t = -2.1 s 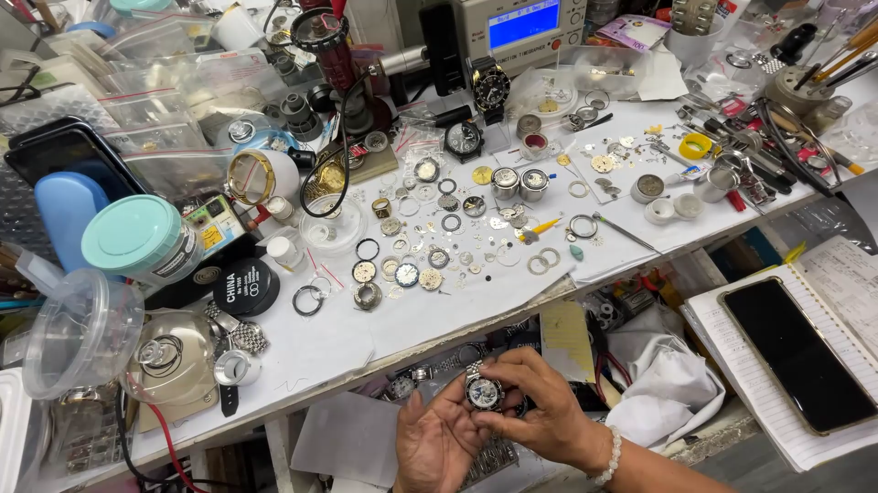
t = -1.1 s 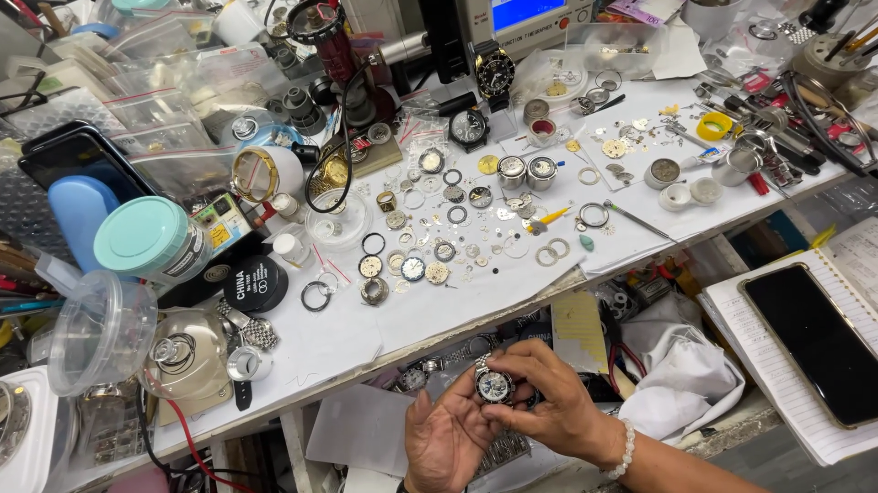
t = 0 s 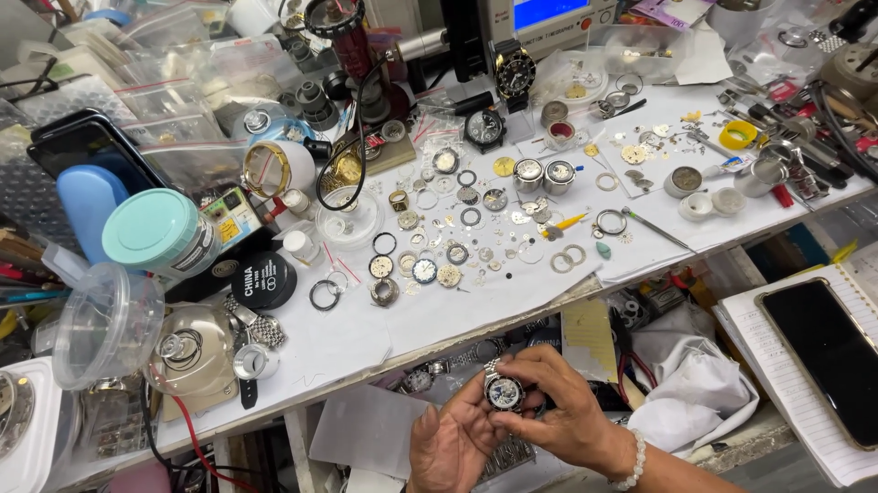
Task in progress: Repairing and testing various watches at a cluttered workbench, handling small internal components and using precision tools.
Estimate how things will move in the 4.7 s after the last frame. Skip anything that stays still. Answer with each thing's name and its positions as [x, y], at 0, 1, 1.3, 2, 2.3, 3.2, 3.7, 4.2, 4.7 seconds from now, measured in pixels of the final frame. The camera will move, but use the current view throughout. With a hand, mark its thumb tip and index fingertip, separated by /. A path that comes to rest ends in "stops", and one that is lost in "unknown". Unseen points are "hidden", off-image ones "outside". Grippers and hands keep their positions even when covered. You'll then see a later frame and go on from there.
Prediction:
right hand: [494, 417]/[499, 367] [496, 414]/[499, 363] [498, 415]/[500, 363] [491, 405]/[498, 353] [492, 399]/[496, 353] stops

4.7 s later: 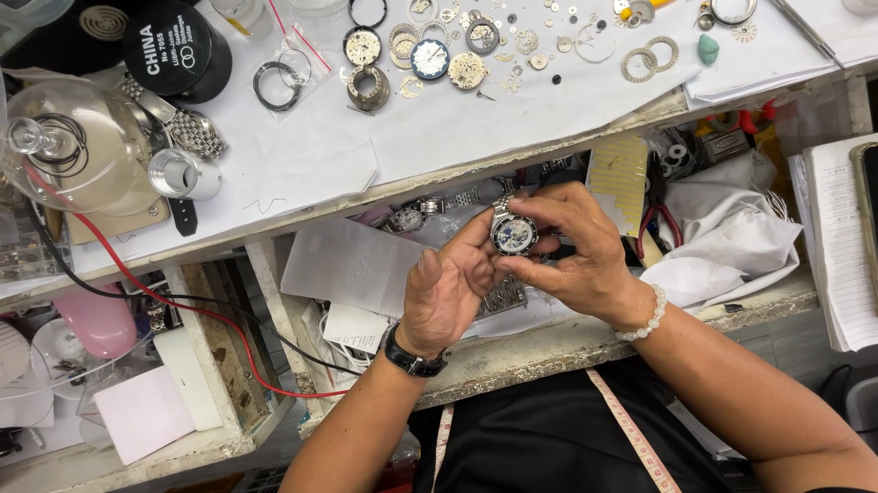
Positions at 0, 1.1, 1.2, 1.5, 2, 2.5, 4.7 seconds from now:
silver metal-bracelet watch: [513, 233] [490, 244] [483, 255] [489, 258] [651, 259] hidden [502, 253]
left hand: [418, 255]/[514, 202] [429, 273]/[502, 212] [498, 274]/[495, 242] [495, 257]/[494, 253] [556, 322]/[551, 243] [449, 265]/[476, 251] [522, 298]/[503, 224]
right hand: [497, 254]/[512, 199] [542, 257]/[535, 195] [545, 258]/[527, 205] [537, 279]/[518, 228] [653, 251]/[609, 229] [627, 428]/[585, 392] outside

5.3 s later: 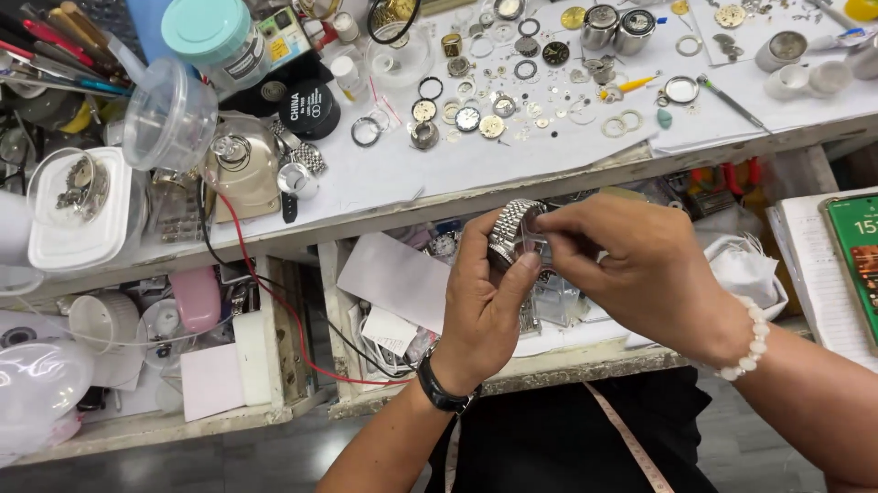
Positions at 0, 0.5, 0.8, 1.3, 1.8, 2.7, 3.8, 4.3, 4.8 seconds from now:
silver metal-bracelet watch: [509, 236] [531, 232] [553, 223] [600, 238] [593, 280] [596, 274] [487, 290] [483, 288] [538, 0]
clear plastic watch stand: [535, 236] [550, 224] [563, 193] [593, 199] hidden hidden hidden hidden outside
left hand: [528, 256]/[518, 215] [556, 250]/[512, 179] [570, 257]/[527, 182] [578, 267]/[559, 200] [572, 274]/[569, 267] [573, 259]/[575, 254] [468, 280]/[469, 275] [462, 282]/[462, 275] outside
right hand: [552, 235]/[541, 224] [556, 215]/[569, 219] [591, 192]/[625, 201] [633, 201]/[666, 192] [603, 254]/[598, 234] [618, 251]/[601, 235] outside outside [769, 61]/outside

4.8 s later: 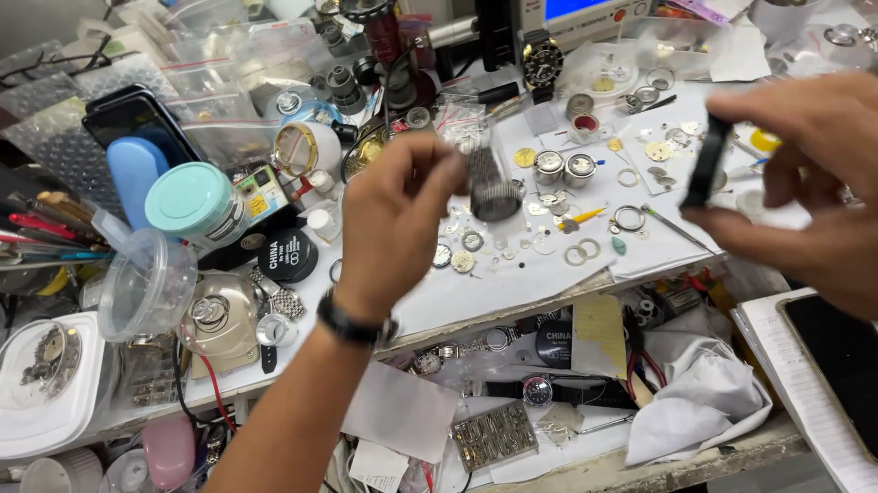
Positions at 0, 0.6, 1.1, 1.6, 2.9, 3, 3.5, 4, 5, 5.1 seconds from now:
silver metal-bracelet watch: [490, 185] [512, 94] [508, 99] [504, 97] [502, 93] [502, 92] [508, 91] [507, 85] stops
clear plastic watch stand: [473, 144] [518, 121] [514, 131] [508, 127] stops
black strapless watch: [708, 162] [742, 298] [683, 320] [600, 372] [572, 368] [571, 371] [570, 376] stops
left hand: [457, 164]/[458, 163] [488, 66]/[492, 66] [484, 74]/[488, 73] [488, 78]/[477, 37] [503, 128]/[496, 49] [503, 125]/[492, 53] [510, 126]/[509, 26] [503, 114]/[525, 28] [541, 103]/outside [532, 91]/outside
right hand: [697, 220]/[717, 103] [725, 341]/[742, 253] [680, 354]/[681, 278] [607, 408]/[588, 338] [610, 415]/[555, 350] [608, 420]/[555, 352] [607, 423]/[553, 357] [599, 421]/[550, 357] [598, 419]/[548, 361] [612, 415]/[551, 360]

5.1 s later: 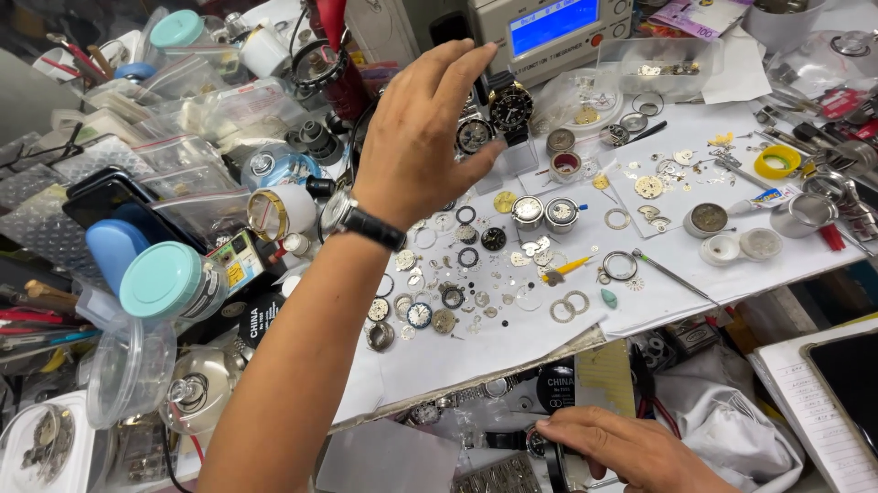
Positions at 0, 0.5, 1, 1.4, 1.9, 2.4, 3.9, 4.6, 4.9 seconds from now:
black strapless watch: [556, 461] [560, 444] outside [532, 492] [546, 141] [550, 135] hidden hidden hidden
gold watch dial: [505, 201] [505, 201] [505, 201] [505, 201] [505, 201] [508, 200] [429, 492] [587, 428] [641, 406]
left hand: [498, 142]/[489, 48] [488, 473]/[486, 430] [495, 484]/[525, 443] [508, 477]/[532, 414] [476, 241]/[482, 219] [506, 201]/[497, 197] outside/[425, 447] outside/[493, 477] [429, 485]/[425, 455]
right hand: outside/[540, 427] [564, 466]/[553, 406] outside/[488, 469] outside [536, 155]/[552, 127] [547, 143]/[562, 119] unknown

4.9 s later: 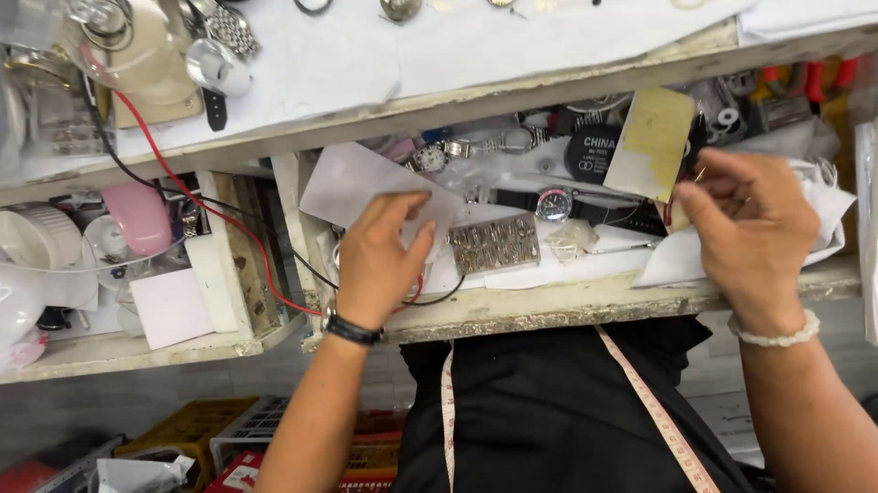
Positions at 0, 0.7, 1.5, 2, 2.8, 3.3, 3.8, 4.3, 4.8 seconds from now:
gold watch dial: [700, 174] [679, 183] [697, 178] [638, 228] [532, 321] [568, 266] [543, 259] hidden hidden
small clear plastic bag: hidden hidden [428, 185] [466, 222] [496, 299] [505, 257] [523, 273] [543, 274] [546, 243]
translucent white sheet: [354, 186] [316, 221] [363, 223] stops
left hand: [431, 228]/[431, 198] [422, 228]/[411, 199] [420, 192]/[410, 167] [441, 211]/[431, 181] [485, 299]/[494, 284] [511, 268]/[482, 270] [527, 281]/[501, 270] [536, 294]/[512, 266] [521, 243]/[538, 228]
right hand: [671, 188]/[696, 159] [670, 188]/[685, 166] [675, 187]/[698, 160] [522, 298]/[510, 274] [531, 342]/[515, 306] [561, 290]/[575, 245] [539, 293]/[552, 232] [564, 305]/[566, 240] [570, 248]/[569, 233]

